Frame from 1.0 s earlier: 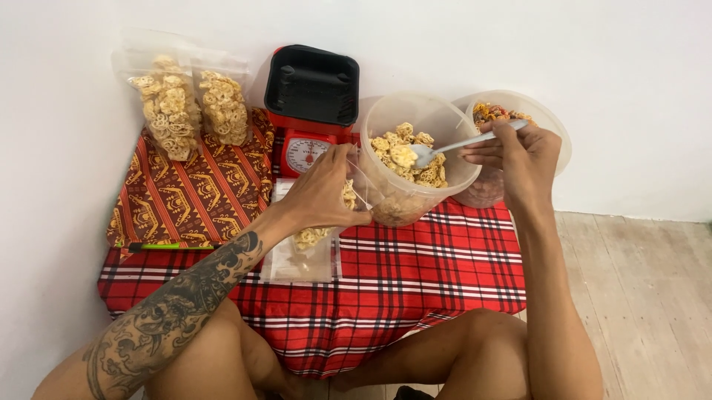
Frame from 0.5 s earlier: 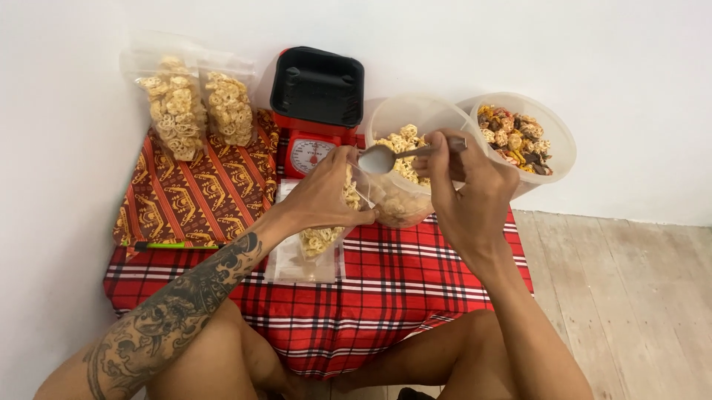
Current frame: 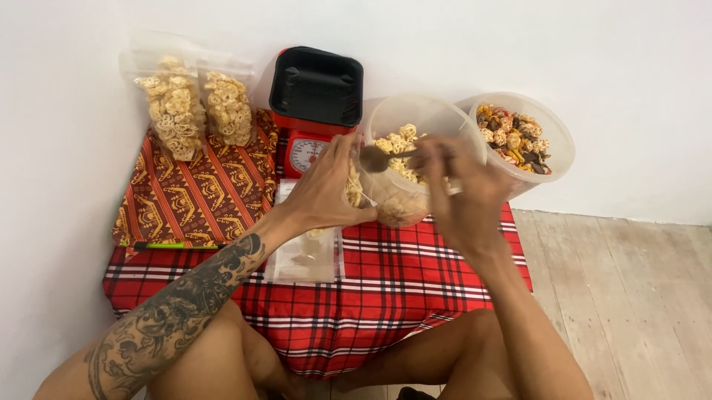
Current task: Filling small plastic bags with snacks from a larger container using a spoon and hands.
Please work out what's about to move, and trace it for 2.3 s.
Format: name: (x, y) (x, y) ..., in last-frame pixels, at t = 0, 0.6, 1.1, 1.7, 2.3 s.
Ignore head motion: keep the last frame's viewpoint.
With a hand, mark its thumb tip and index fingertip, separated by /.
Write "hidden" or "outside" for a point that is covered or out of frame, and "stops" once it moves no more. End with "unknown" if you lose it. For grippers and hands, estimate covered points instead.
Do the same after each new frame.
metal spoon: (408, 156) (430, 173) stops
small clear plastic bag partly filled with snacks: (344, 198) (358, 184) (370, 186) (387, 216) (386, 220)
left hand: (380, 211)/(362, 137) (389, 201)/(363, 128) (413, 204)/(370, 125) (371, 180)/(360, 137) (376, 229)/(379, 180)
right hand: (427, 145)/(419, 143) (437, 165)/(433, 169) (411, 202)/(418, 173) (424, 205)/(420, 205) (419, 214)/(416, 216)

